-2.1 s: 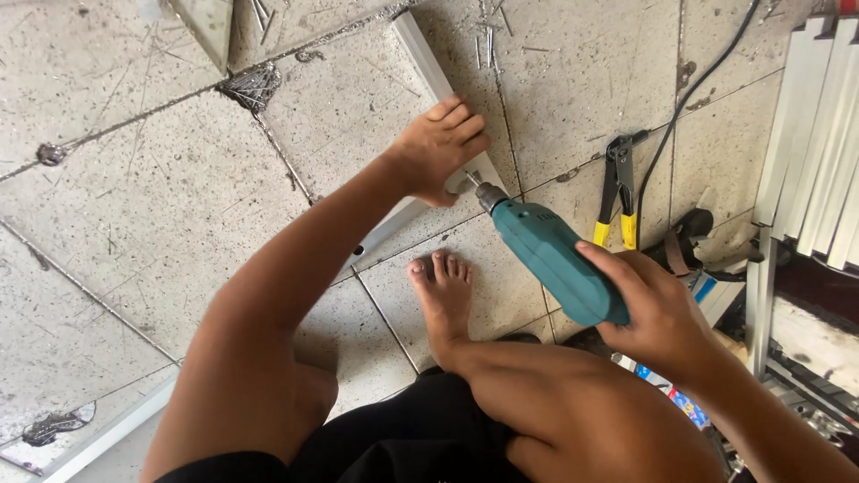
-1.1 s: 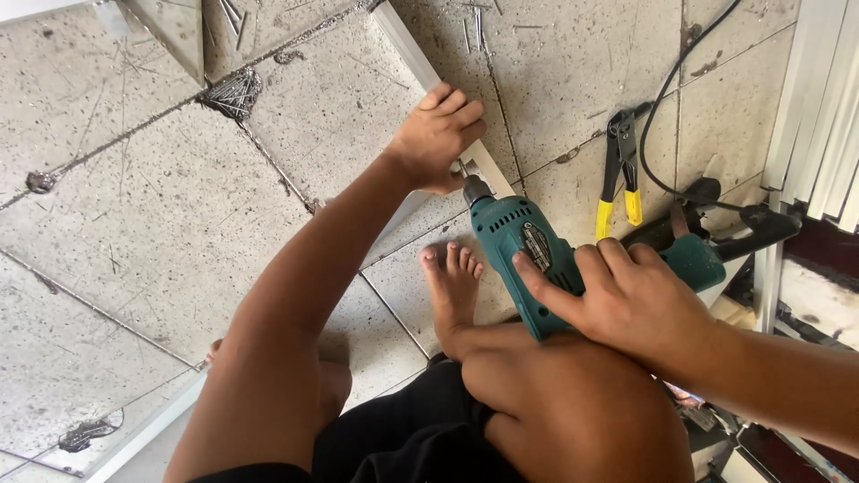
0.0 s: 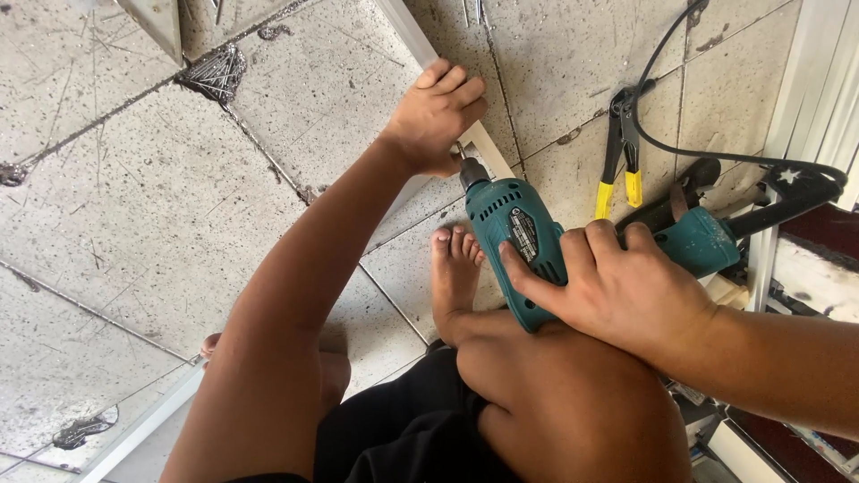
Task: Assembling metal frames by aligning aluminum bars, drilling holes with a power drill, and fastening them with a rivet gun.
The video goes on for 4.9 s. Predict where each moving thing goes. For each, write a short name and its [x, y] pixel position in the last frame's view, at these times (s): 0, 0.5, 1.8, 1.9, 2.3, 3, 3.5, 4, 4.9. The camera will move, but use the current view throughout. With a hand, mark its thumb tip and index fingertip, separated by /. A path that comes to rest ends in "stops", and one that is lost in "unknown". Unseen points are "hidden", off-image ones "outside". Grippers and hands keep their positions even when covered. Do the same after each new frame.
teal power drill: [523, 241] [522, 240] outside stops
rivet gun with yellow handles: [621, 148] [621, 148] [621, 148] [621, 148] [610, 141] [546, 210] [550, 210] [589, 197] [521, 161]
aluminum frame with crossbar: [413, 40] [404, 47] [424, 172] [386, 196] stops
left hand: [460, 152]/[478, 107] [451, 159]/[473, 113] [478, 131]/[499, 80] [499, 139]/[511, 65] [601, 199]/[583, 104] [567, 232]/[570, 189] [569, 235]/[568, 192] [599, 220]/[599, 173] [522, 181]/[518, 135]
right hand: [591, 258]/[505, 239] [587, 259]/[513, 228] [652, 145]/[709, 109] [613, 160]/[663, 120] [612, 180]/[624, 153] outside outside outside [581, 117]/[565, 112]

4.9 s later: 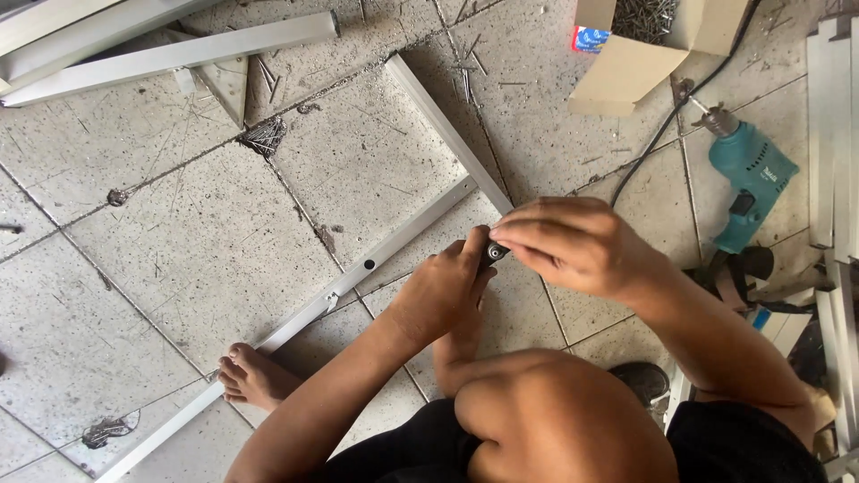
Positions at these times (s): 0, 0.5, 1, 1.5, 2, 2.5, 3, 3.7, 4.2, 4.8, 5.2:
rivet gun with yellow handles: [490, 255] [487, 250] [481, 224] [554, 232] [525, 244] [514, 245] [517, 228] [519, 235] [532, 234] [548, 225] [561, 237]
aluminum frame with crossbar: [372, 262] [372, 262] [372, 262] [372, 262] [372, 262] [419, 235] [426, 226] [439, 101] [370, 267] stops
left hand: [486, 273]/[484, 235] [478, 273]/[472, 237] [480, 253]/[469, 222] [558, 260]/[529, 277] [474, 209]/[484, 150] [468, 201]/[491, 167] [473, 195]/[485, 168] [474, 205]/[497, 167] [496, 191]/[533, 211] [493, 186]/[536, 210] [514, 185]/[549, 212]
right hand: [514, 237]/[498, 234] [514, 241]/[479, 233] [520, 269]/[511, 190] [523, 315]/[519, 298] [549, 283]/[527, 274] [531, 275]/[547, 261] [535, 259]/[547, 254] [535, 258]/[528, 273] [523, 251]/[535, 285] [533, 273]/[549, 276] [543, 304]/[554, 294]

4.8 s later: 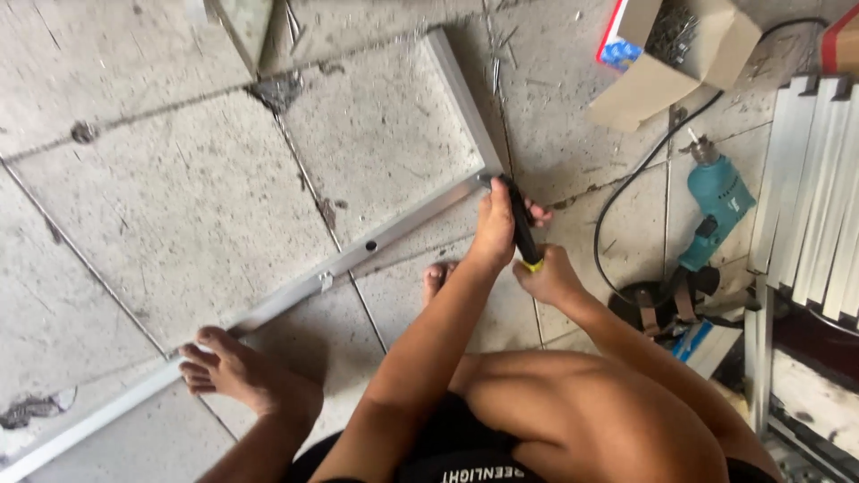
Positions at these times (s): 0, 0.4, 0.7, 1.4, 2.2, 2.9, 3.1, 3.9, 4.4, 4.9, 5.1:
rivet gun with yellow handles: [522, 228] [535, 240] [530, 237] [538, 228] [567, 207] [567, 207] hidden hidden hidden hidden hidden
aluminum frame with crossbar: [370, 246] [370, 246] [370, 246] [370, 246] [360, 261] [3, 230] outside outside outside outside outside
left hand: [488, 180]/[524, 208] [510, 181]/[538, 211] [506, 182]/[537, 217] [545, 175]/[553, 208] [237, 348]/[223, 311] outside outside outside outside outside outside
right hand: [514, 270]/[528, 274] [525, 300]/[534, 290] [524, 294]/[535, 289] [533, 283]/[550, 292] [501, 207]/[523, 177] [392, 104]/[368, 73] [187, 143]/[151, 116] outside outside outside outside

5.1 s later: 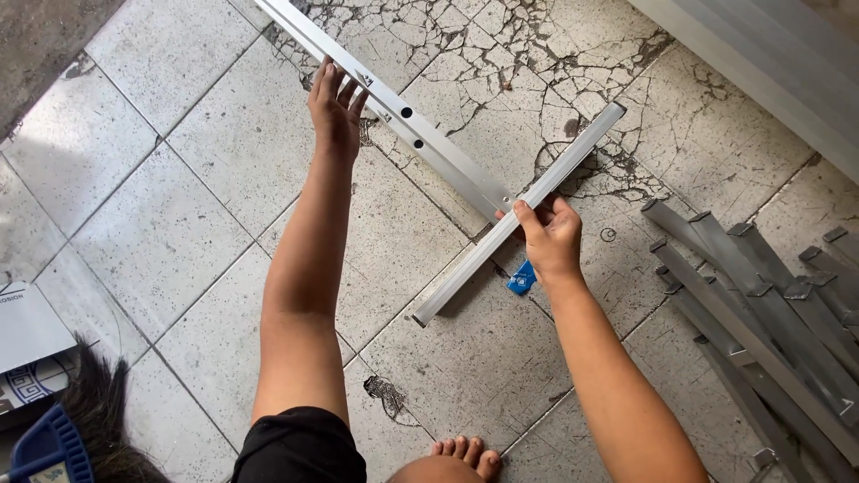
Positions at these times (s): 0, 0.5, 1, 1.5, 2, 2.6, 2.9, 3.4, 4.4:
aluminum frame with crossbar: [407, 113] [404, 109] [405, 112] [402, 111] [411, 115] [439, 128] [442, 127] [450, 148] hidden
left hand: [329, 68]/[333, 50] [333, 63]/[333, 42] [333, 71]/[333, 51] [332, 73]/[330, 51] [345, 77]/[343, 56] [397, 116]/[389, 94] [418, 122]/[402, 98] [428, 129]/[397, 109] [469, 432]/[501, 431]
right hand: [516, 207]/[525, 203] [509, 210]/[518, 202] [512, 212]/[519, 204] [511, 210]/[520, 206] [518, 218]/[527, 217] [534, 222]/[548, 218] [533, 231]/[551, 226] [532, 258]/[569, 250] outside

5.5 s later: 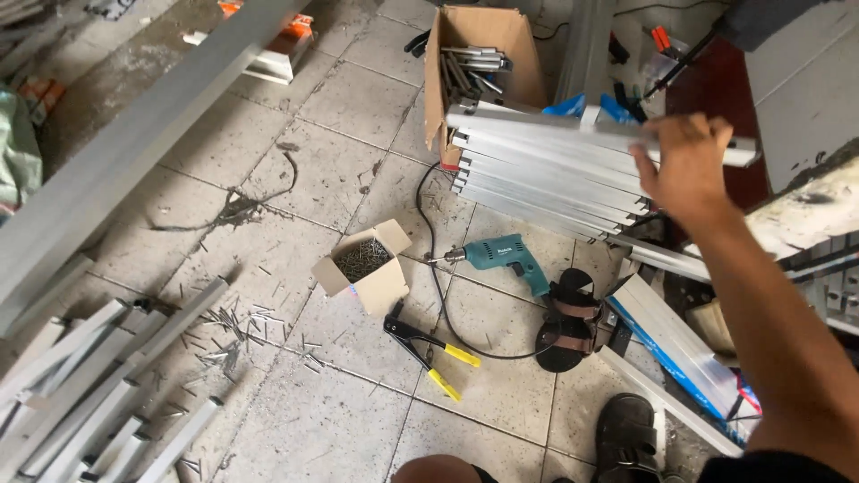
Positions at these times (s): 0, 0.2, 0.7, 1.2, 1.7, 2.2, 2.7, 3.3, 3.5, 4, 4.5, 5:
long aluminum bar with crossbar and blue corners: [591, 131] [553, 156] [107, 273] outside outside outside outside outside outside outside outside outside
short aluminum bar with bracket: [177, 443] [177, 443] [177, 443] [177, 443] [177, 443] outside [247, 389] [324, 360] [315, 373] [307, 416] [301, 402] [317, 384]
right hand: [638, 146]/[650, 130] [596, 252]/[604, 235] [292, 373]/[274, 331] outside outside [213, 432]/[173, 435] [240, 358]/[237, 354] [362, 362]/[336, 350] [359, 396]/[336, 370] [356, 415]/[332, 404] [350, 405]/[330, 392] [469, 230]/[485, 220]

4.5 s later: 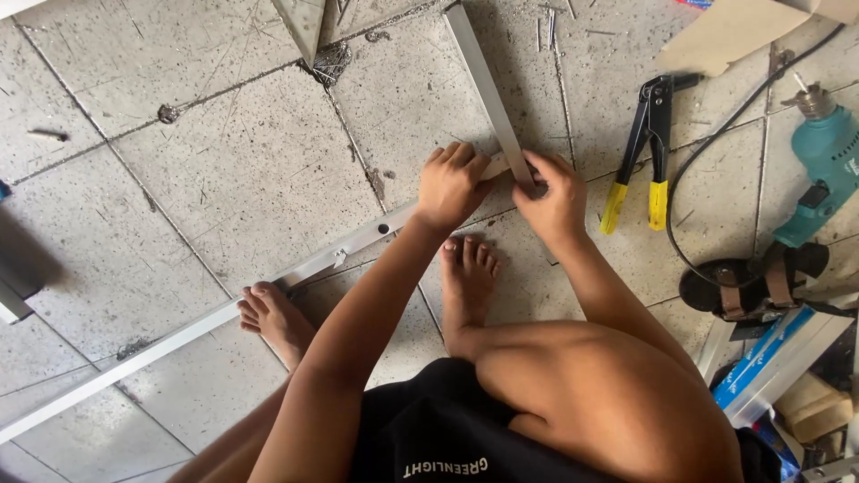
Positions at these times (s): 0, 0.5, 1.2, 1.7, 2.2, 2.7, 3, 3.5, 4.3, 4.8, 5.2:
teal power drill: [827, 161] [827, 161] [846, 157] outside [610, 244] [557, 227] [551, 218] [546, 210] [552, 211] [536, 214] [530, 212]
long aluminum bar with crossbar and blue corners: [221, 315] [214, 313] [188, 317] [178, 334] [177, 355] [190, 350] [190, 351] [192, 348] [198, 338] [203, 335] [197, 339]
short aluminum bar with bracket: [505, 131] [531, 133] [513, 144] [513, 137] [507, 123] stops
left hand: [494, 178]/[484, 164] [525, 151]/[551, 135] [501, 180]/[525, 154] [498, 181]/[524, 152] [500, 185]/[531, 148] [503, 187]/[528, 155] [502, 189]/[526, 157] [503, 188]/[529, 156] [508, 187]/[532, 157] stops
right hand: [519, 183]/[524, 150] [811, 189]/[841, 207] outside/[824, 214] outside [655, 351]/[675, 280] [625, 328]/[631, 270] [615, 330]/[630, 263] [613, 333]/[631, 267] [625, 320]/[597, 261] [613, 308]/[564, 260] [619, 299]/[551, 259]

